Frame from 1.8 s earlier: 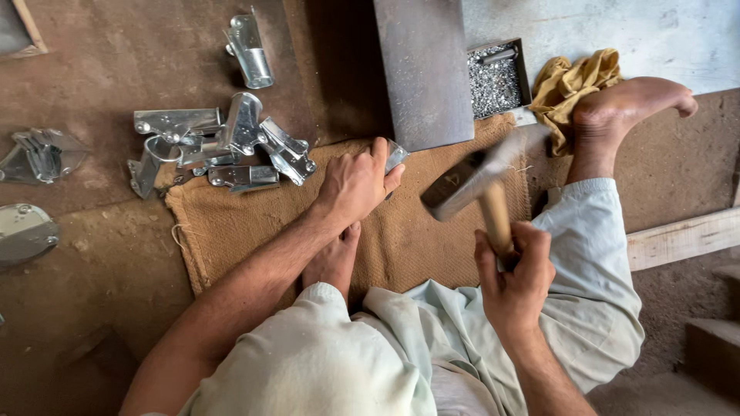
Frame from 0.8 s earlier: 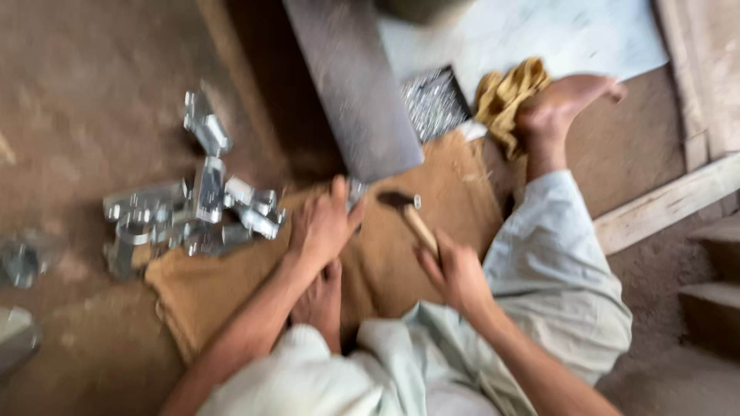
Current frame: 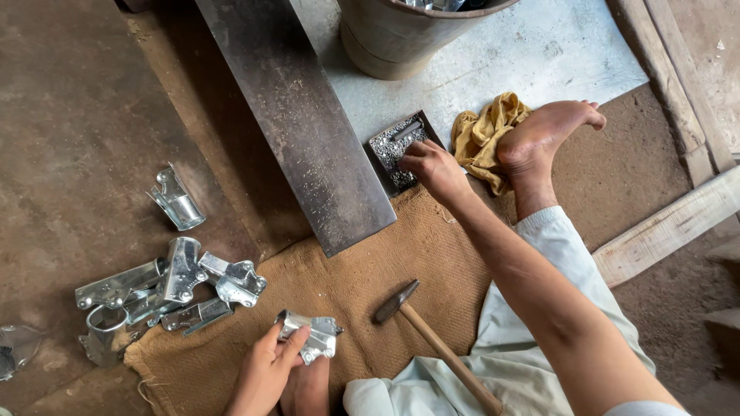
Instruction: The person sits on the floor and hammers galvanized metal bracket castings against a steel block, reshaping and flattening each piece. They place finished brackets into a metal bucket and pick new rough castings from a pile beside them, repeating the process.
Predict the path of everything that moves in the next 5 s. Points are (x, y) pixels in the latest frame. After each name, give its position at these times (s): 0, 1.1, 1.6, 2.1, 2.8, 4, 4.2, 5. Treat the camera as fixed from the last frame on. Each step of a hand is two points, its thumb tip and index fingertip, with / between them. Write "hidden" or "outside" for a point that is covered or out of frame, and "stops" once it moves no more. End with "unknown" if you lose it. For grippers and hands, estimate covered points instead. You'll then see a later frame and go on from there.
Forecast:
wooden-handled hammer: (432, 339) hidden hidden hidden hidden (368, 227) (362, 228) (397, 271)
galvanized metal bracket: (309, 335) hidden hidden hidden hidden (303, 198) (302, 203) (302, 238)
left hand: (303, 331)/(307, 324) (418, 181)/(422, 171) unknown
right hand: (405, 165)/(396, 159) (539, 141)/(570, 122) (552, 128)/(603, 85) (538, 148)/(591, 103) (516, 152)/(583, 106) (389, 284)/(387, 239) (388, 282)/(384, 238) (404, 324)/(420, 331)

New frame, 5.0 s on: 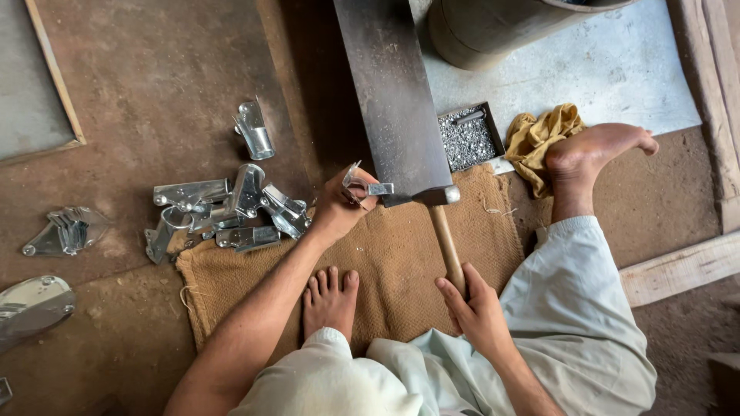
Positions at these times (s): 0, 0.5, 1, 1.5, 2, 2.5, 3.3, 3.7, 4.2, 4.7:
wooden-handled hammer: (443, 233) (428, 228) (438, 235) (435, 222) (452, 222) (457, 273) (440, 301) stops
galvanized metal bracket: (361, 187) (357, 185) (364, 192) (367, 191) (373, 189) (363, 180) (329, 207) (333, 214) (388, 238) (401, 239)
left hand: (376, 196)/(373, 187) (377, 196)/(373, 186) (376, 196)/(374, 188) (380, 196)/(376, 186) (388, 198)/(375, 179) (382, 201)/(369, 191) (329, 230)/(333, 221) (341, 244)/(340, 232) (392, 275)/(380, 255) (398, 267)/(379, 246)
right hand: (440, 282)/(452, 292) (427, 272)/(437, 282) (442, 267)/(449, 277) (444, 258)/(446, 275) (443, 271)/(457, 280) (451, 297)/(460, 316) (414, 195)/(402, 172) (404, 148)/(387, 129) (401, 257)/(390, 225) (417, 249)/(406, 227)

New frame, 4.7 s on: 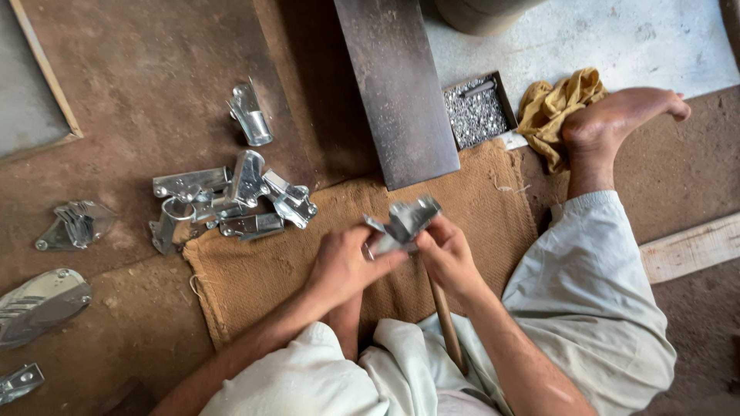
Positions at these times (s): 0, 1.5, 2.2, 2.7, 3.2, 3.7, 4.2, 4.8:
wooden-handled hammer: (442, 306) (442, 281) (456, 208) (492, 205) (459, 260) (444, 284) (452, 287) (449, 293)
galvanized metal bracket: (402, 225) (398, 158) (405, 161) (408, 153) (405, 156) (394, 173) (380, 151) (394, 159)
left hand: (400, 255)/(380, 233) (398, 181)/(399, 134) (393, 185)/(403, 138) (400, 177)/(404, 131) (395, 182)/(396, 136) (382, 198)/(387, 151) (375, 176)/(370, 126) (388, 179)/(392, 135)
right hand: (420, 236)/(408, 212) (434, 305)/(435, 297) (457, 239)/(467, 251) (477, 242)/(490, 252) (454, 275)/(463, 294) (428, 257)/(431, 254) (413, 151)/(417, 146) (452, 320)/(463, 322)

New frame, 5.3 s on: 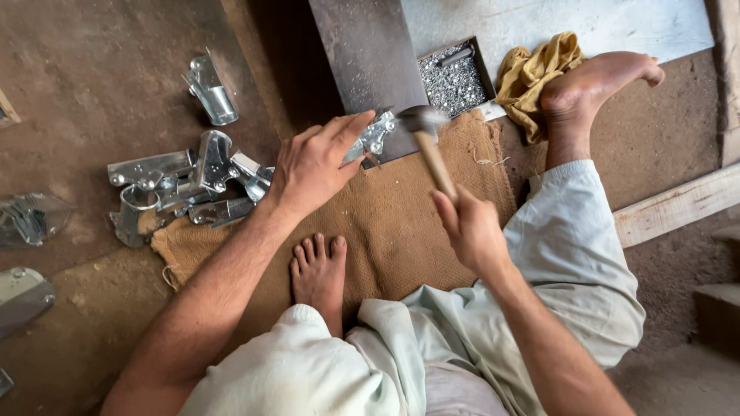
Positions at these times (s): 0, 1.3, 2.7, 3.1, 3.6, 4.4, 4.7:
wooden-handled hammer: (436, 165) (418, 251) (425, 177) (442, 205) (522, 197) (414, 244) (429, 260)
galvanized metal bracket: (372, 135) (322, 174) (358, 108) (359, 113) (359, 111) (369, 113) (354, 102)
left hand: (361, 160)/(370, 110) (334, 190)/(301, 158) (372, 87)/(352, 90) (369, 88)/(353, 95) (371, 89)/(355, 96) (361, 124)/(349, 93) (337, 113)/(333, 97)
right hand: (438, 194)/(448, 215) (402, 185)/(402, 182) (432, 213)/(436, 229) (435, 221)/(443, 231) (476, 249)/(475, 243) (406, 244)/(404, 238) (399, 174)/(400, 172)

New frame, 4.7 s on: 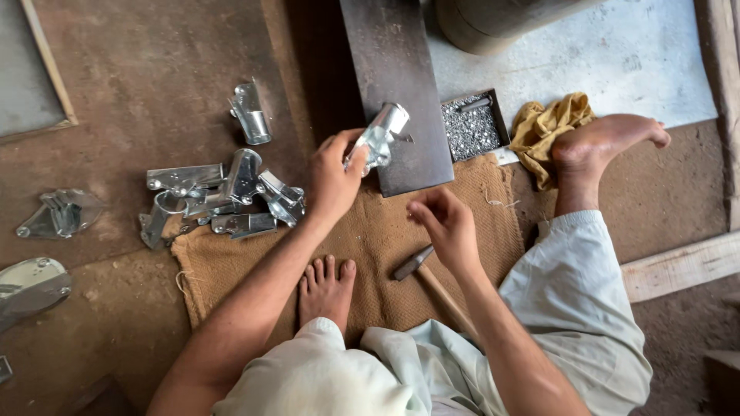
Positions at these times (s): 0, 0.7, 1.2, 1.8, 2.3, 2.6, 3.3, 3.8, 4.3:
wooden-handled hammer: (437, 291) (437, 286) (449, 230) (558, 309) (434, 319) stops
galvanized metal bracket: (380, 136) (399, 144) (403, 146) (415, 147) outside hidden hidden hidden hidden
galvanized metal bracket: (250, 112) (250, 112) (250, 112) (250, 112) (250, 112) (261, 130) (288, 172) (364, 234) (367, 240)
left hand: (364, 145)/(362, 130) (380, 150)/(379, 134) (383, 162)/(382, 133) (394, 166)/(397, 133) (517, 3)/outside (315, 88)/(268, 69) (288, 161)/(280, 139) (379, 249)/(362, 216) (375, 249)/(358, 236)
right hand: (415, 206)/(417, 204) (442, 314)/(457, 305) (447, 256)/(450, 269) (459, 250)/(454, 257) (451, 306)/(444, 300) (429, 280)/(426, 268) (385, 203)/(390, 192) (391, 229)/(383, 214) (389, 243)/(387, 228)

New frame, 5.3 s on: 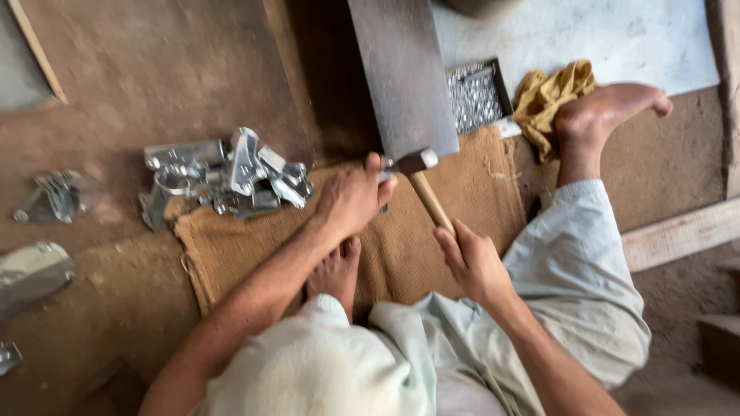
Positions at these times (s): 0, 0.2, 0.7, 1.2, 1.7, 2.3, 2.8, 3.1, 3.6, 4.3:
wooden-handled hammer: (429, 200) (457, 230) (437, 200) (566, 344) (450, 191) (434, 194) (437, 213) (436, 269) (439, 279) (439, 279)
galvanized metal bracket: (385, 173) (387, 174) (388, 174) (388, 175) (387, 176) (385, 176) (384, 178) (359, 220) (360, 210) (364, 208)
left hand: (392, 180)/(376, 170) (392, 178)/(375, 171) (393, 179)/(374, 162) (396, 185)/(377, 165) (400, 183)/(378, 152) (394, 185)/(370, 161) (395, 187)/(370, 159) (369, 208)/(356, 186) (350, 204)/(353, 204) (359, 203)/(359, 206)
right hand: (441, 239)/(452, 252) (445, 236)/(453, 242) (447, 233)/(464, 241) (456, 272)/(472, 271) (450, 219)/(451, 228) (432, 222)/(439, 233) (438, 243)/(451, 253) (449, 285)/(458, 282) (419, 214)/(415, 203) (369, 224)/(372, 210)

